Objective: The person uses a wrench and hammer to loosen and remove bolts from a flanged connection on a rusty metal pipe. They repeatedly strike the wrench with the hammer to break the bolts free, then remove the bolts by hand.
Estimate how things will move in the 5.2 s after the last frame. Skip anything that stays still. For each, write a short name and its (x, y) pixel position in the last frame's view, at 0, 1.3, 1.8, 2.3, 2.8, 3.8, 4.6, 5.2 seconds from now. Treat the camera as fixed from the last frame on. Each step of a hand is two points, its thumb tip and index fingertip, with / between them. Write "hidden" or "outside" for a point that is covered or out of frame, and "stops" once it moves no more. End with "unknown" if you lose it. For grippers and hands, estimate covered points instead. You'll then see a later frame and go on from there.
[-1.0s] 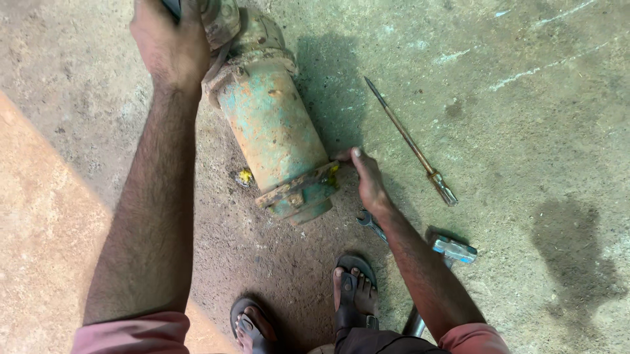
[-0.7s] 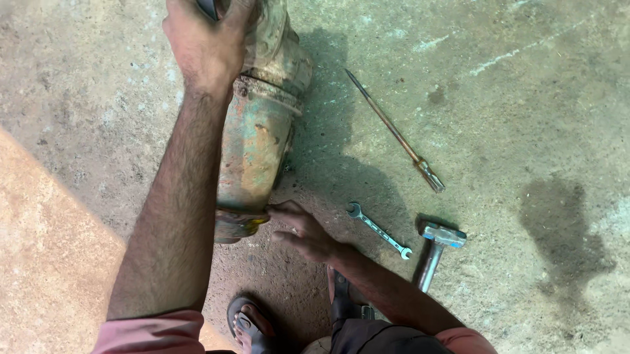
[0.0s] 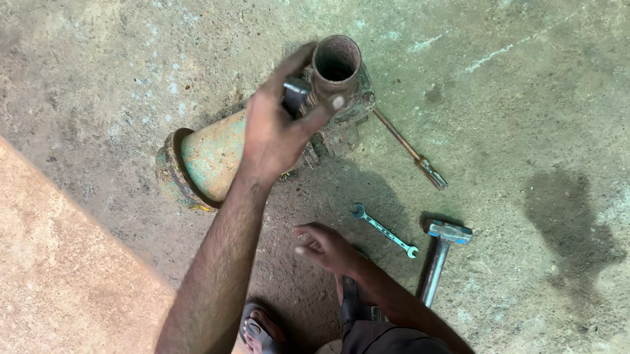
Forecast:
open-ended steel wrench: (384, 231) (384, 231) (384, 231) (384, 231) (382, 226) (364, 157) (346, 196) (368, 219)
short dark metal chisel: (294, 96) (326, 217) (300, 215) (309, 135) (286, 130) (219, 270) stops
left hand: (338, 99)/(307, 44) (326, 208)/(330, 201) (305, 210)/(302, 200) (322, 145)/(319, 123) (267, 131)/(273, 125) (228, 264)/(222, 254) stops
right hand: (275, 243)/(273, 218) (432, 232)/(464, 202) (430, 233)/(462, 202) (426, 232)/(458, 200) (371, 225)/(377, 209) (342, 159)/(340, 153) (333, 205)/(335, 189) (369, 195)/(357, 201)

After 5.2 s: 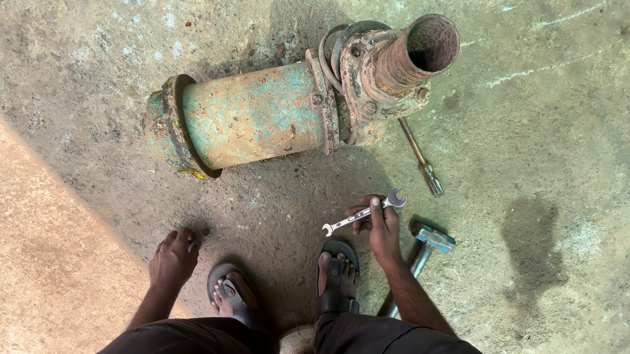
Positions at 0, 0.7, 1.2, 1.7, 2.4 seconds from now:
open-ended steel wrench: (363, 213) (359, 208) (360, 208) (382, 178) (377, 196)
short dark metal chisel: (196, 241) (200, 243) (195, 237) (210, 215) (191, 231)
left hand: (207, 236)/(195, 225) (214, 239)/(198, 223) (204, 238)/(198, 227) (215, 217)/(217, 208) (189, 248)/(176, 238)
right hand: (374, 191)/(358, 193) (370, 197)/(352, 195) (385, 216)/(348, 222) (372, 193)/(368, 188) (383, 252)/(383, 235)

